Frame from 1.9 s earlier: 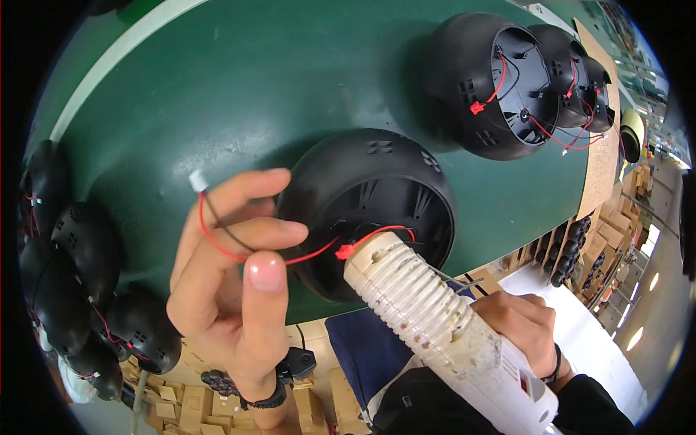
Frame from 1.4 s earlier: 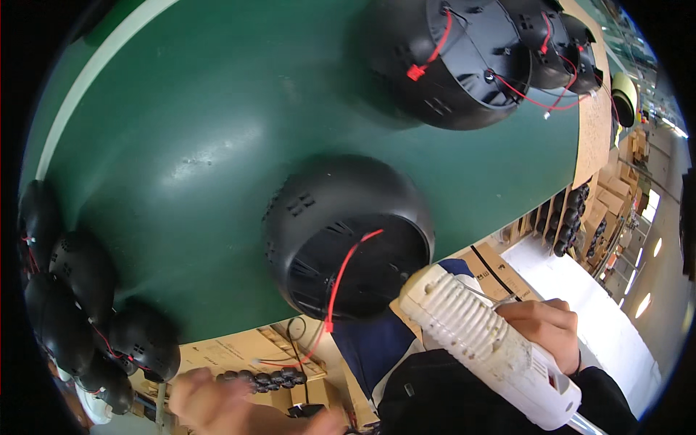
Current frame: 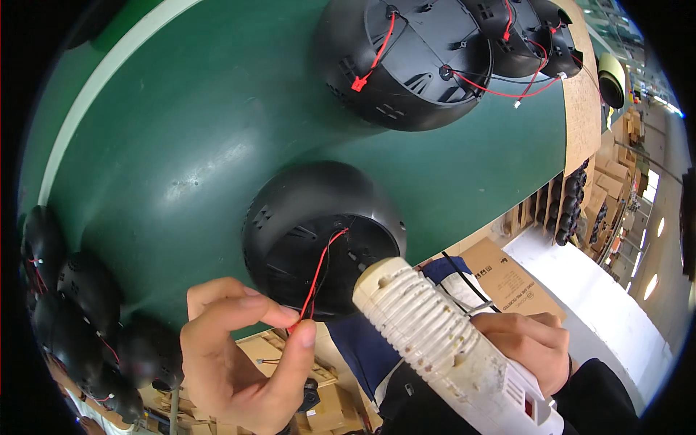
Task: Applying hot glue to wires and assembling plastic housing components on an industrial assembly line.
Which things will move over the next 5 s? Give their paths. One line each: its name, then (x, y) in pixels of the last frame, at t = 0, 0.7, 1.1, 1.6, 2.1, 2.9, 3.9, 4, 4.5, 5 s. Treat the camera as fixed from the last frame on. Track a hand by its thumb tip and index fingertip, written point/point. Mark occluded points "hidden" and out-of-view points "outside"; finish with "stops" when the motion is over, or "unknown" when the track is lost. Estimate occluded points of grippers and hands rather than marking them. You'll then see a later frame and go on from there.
white hot glue gun: (451, 350) (431, 340) (448, 344) (433, 313) (634, 199) (638, 189) (625, 211) (615, 213) (545, 248) (455, 302)
round black housing with wires: (324, 239) (324, 239) (324, 239) (325, 242) (431, 215) (556, 122) stops
round black housing with wires: hidden hidden hidden hidden hidden hidden (210, 218) (210, 218) (343, 220) (360, 211)
left hand: (304, 323)/(249, 294) (316, 302)/(218, 248) (282, 321)/(196, 256) (302, 322)/(237, 227) (385, 253)/(361, 168) unknown
right hand: (463, 367)/(474, 343) (457, 358)/(465, 334) (464, 359)/(469, 335) (460, 363)/(463, 331) (621, 239)/(623, 207) (634, 225)/(629, 202) (612, 267)/(612, 236) (605, 270)/(602, 240) (548, 300)/(548, 266) (485, 311)/(488, 283)

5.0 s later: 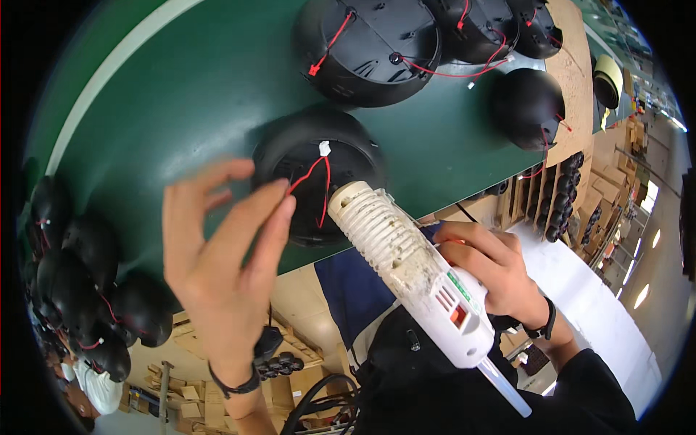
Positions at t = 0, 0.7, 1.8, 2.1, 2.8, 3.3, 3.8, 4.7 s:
white hot glue gun: (415, 272) (410, 273) (413, 306) (420, 302) (472, 271) (250, 156) (244, 166) (244, 166)
round black housing with wires: (526, 108) (526, 108) (526, 108) (526, 108) (526, 108) (526, 108) (526, 108) (481, 3)
round black housing with wires: (319, 176) (319, 176) (319, 176) (319, 176) (315, 181) (186, 305) (308, 140) (359, 25)
left hand: (278, 197)/(272, 180) (286, 144)/(282, 129) (256, 183)/(246, 192) (249, 207)/(239, 213) (338, 242)/(252, 160) (225, 317)/(158, 305) (342, 223)/(157, 133) (365, 117)/(234, 39)
right hand: (440, 281)/(441, 251) (435, 294)/(442, 264) (453, 322)/(451, 286) (455, 315)/(458, 281) (472, 299)/(465, 260) (295, 175)/(276, 143) (571, 96)/(589, 79) (492, 58)/outside

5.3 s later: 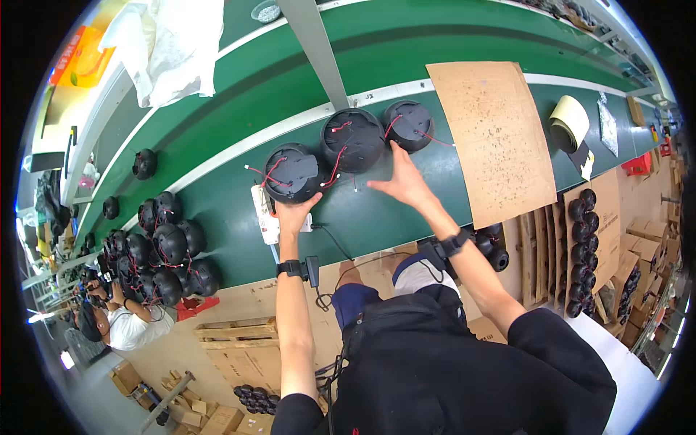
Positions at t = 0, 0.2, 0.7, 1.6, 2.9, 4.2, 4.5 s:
round black housing with wires: (352, 139) (357, 139) (371, 151) (234, 367) (232, 393) (245, 383) (245, 383)
round black housing with wires: (293, 172) (299, 181) (289, 196) (266, 421) (281, 388) stops
round black housing with wires: (311, 172) (318, 184) hidden hidden hidden (290, 381) (290, 381)
round black housing with wires: hidden (354, 161) (302, 255) (239, 389) (245, 402) (247, 391) (247, 391)
left hand: (321, 198)/(297, 180) (328, 202)/(293, 182) (321, 214)/(285, 198) (279, 420)/(261, 423) (278, 385)/(286, 392) (277, 393)/(277, 404) (268, 391)/(263, 400)
right hand: (370, 182)/(391, 141) (350, 183)/(372, 139) (364, 183)/(382, 149) (268, 379)/(250, 361) (249, 392)/(244, 389) (260, 353)/(253, 351) (259, 351)/(257, 348)

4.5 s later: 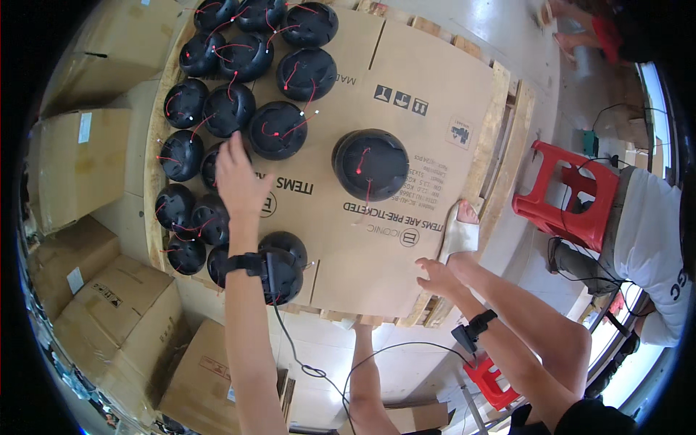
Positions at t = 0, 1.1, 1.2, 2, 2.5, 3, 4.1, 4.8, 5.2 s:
round black housing with wires: (372, 164) (372, 164) (372, 164) (372, 164) (359, 163) (344, 253) (254, 276) (243, 287) (243, 287)
round black housing with wires: (276, 276) (281, 226) (276, 201) (272, 190) stops
round black housing with wires: (285, 249) (285, 249) (285, 249) (252, 234) (253, 242) stops
round black housing with wires: (345, 159) (345, 159) (345, 159) (345, 159) (345, 159) (345, 159) (345, 159) (351, 160) (383, 55)
left hand: (268, 169)/(235, 130) (308, 245)/(257, 205) (300, 222)/(255, 179) (268, 248)/(219, 232) (388, 181)/(374, 120) (378, 267)/(338, 228) (276, 277)/(231, 274) (362, 192)/(325, 140) (391, 84)/(346, 43)
right hand: (419, 280)/(420, 261) (411, 339)/(404, 320) (408, 342)/(400, 324) (404, 341)/(391, 321) (402, 342)/(394, 329) (406, 341)/(399, 326) (403, 343)/(390, 324) (406, 335)/(405, 316) (441, 303)/(437, 279)

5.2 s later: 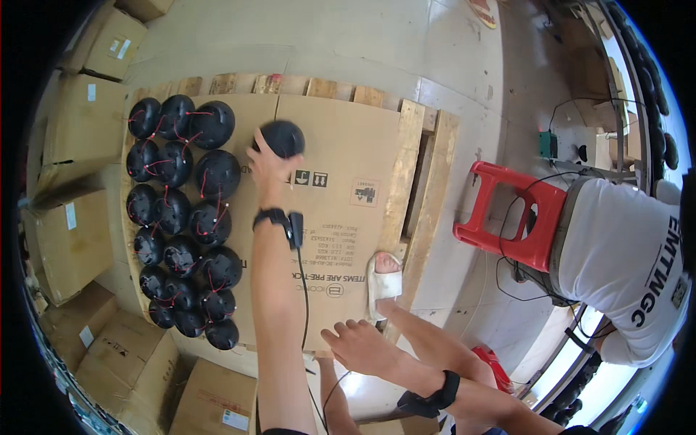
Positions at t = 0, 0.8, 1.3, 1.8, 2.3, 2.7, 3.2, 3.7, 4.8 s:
round black housing with wires: (280, 142) (269, 120) (269, 120) hidden hidden hidden hidden hidden hidden
round black housing with wires: hidden hidden hidden (532, 425) (532, 425) (532, 425) outside outside outside
left hand: (297, 162)/(252, 132) (266, 233)/(260, 228) (311, 401)/(309, 397) outside outside (523, 428)/(541, 420) outside outside outside
right hand: (339, 354)/(333, 337) (324, 352)/(323, 344) outside outside outside outside outside outside outside

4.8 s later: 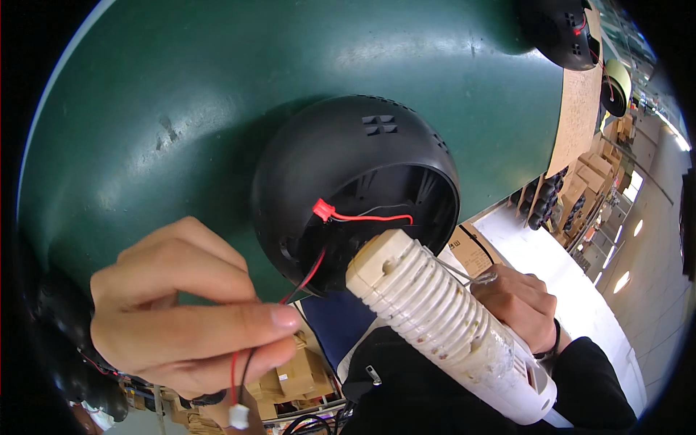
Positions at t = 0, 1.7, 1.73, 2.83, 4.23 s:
white hot glue gun: (451, 326) (469, 308) (470, 308) (493, 325) (538, 241)
round black housing with wires: (355, 194) (355, 194) (355, 194) (362, 196) (525, 23)
left hand: (299, 349)/(282, 309) (317, 264)/(305, 245) (325, 264)/(311, 241) (302, 279)/(300, 136) unknown
right hand: (470, 328)/(478, 307) (471, 307)/(482, 294) (474, 308)/(486, 295) (480, 332)/(483, 311) (498, 280)/(488, 232)

